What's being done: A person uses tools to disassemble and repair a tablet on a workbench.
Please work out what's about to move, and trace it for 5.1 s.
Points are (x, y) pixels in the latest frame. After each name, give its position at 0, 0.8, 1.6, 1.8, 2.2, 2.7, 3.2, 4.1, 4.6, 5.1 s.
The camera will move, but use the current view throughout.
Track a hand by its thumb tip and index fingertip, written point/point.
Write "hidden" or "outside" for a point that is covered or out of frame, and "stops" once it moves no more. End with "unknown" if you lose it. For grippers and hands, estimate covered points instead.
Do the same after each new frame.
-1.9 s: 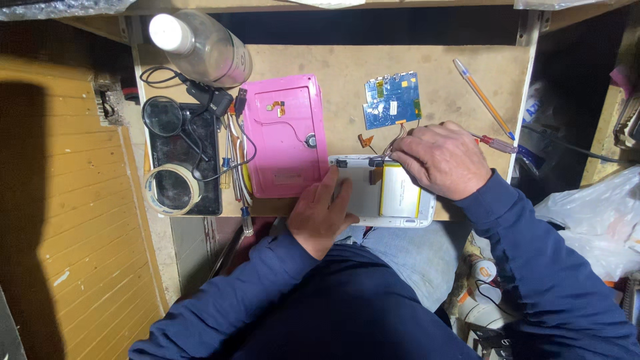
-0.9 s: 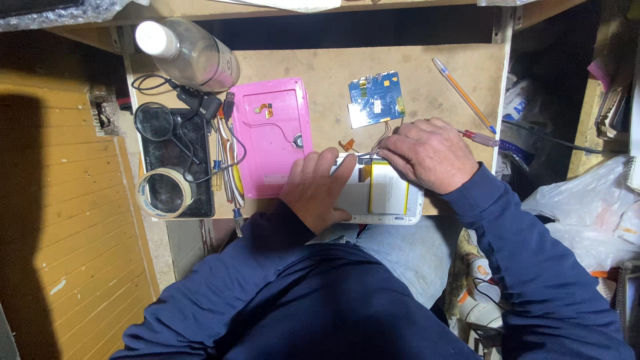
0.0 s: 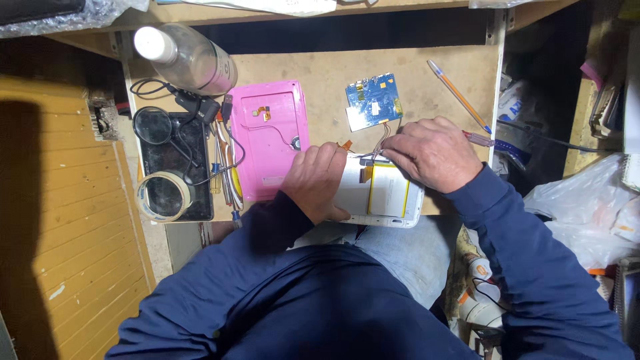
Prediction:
metal tweezers: (370, 154) (370, 151) (365, 152) (359, 155) (357, 159) (360, 162) (359, 163) (359, 165) (358, 166) (355, 172)
right hand: (382, 152)/(386, 146) (392, 148)/(392, 144) (386, 148)/(388, 147) (377, 163)/(381, 160) (378, 180)/(377, 164) (386, 180)/(380, 166) (384, 185)/(378, 170) (382, 191)/(376, 171) (377, 194)/(375, 170) (367, 195)/(370, 175)

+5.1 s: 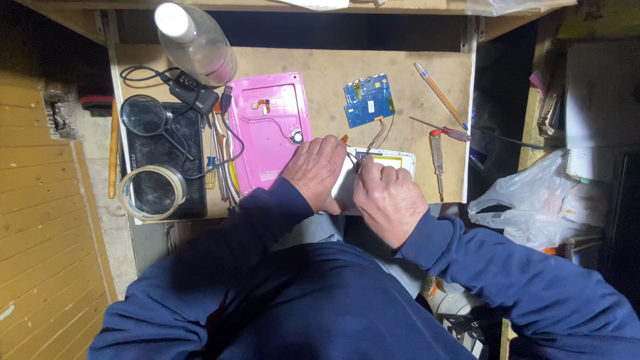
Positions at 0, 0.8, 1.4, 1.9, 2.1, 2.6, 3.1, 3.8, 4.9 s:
metal tweezers: (355, 162) (361, 147) (356, 145) (348, 145) (347, 147) (349, 150) (348, 150) (364, 156) (424, 189)
left hand: (333, 214)/(340, 149) (340, 212)/(324, 142) (332, 205)/(320, 145) (332, 207)/(320, 145) (334, 207)/(328, 146) (335, 205)/(327, 155) (334, 206)/(328, 154) (335, 205)/(331, 148) (380, 214)/(406, 152)
right hand: (367, 184)/(369, 165) (379, 142)/(385, 153) (379, 144)/(377, 149) (372, 148)/(368, 143) (378, 164)/(371, 157) (376, 162)/(365, 152) (370, 160)/(365, 150) (378, 164)/(378, 161) (418, 198)/(418, 190)

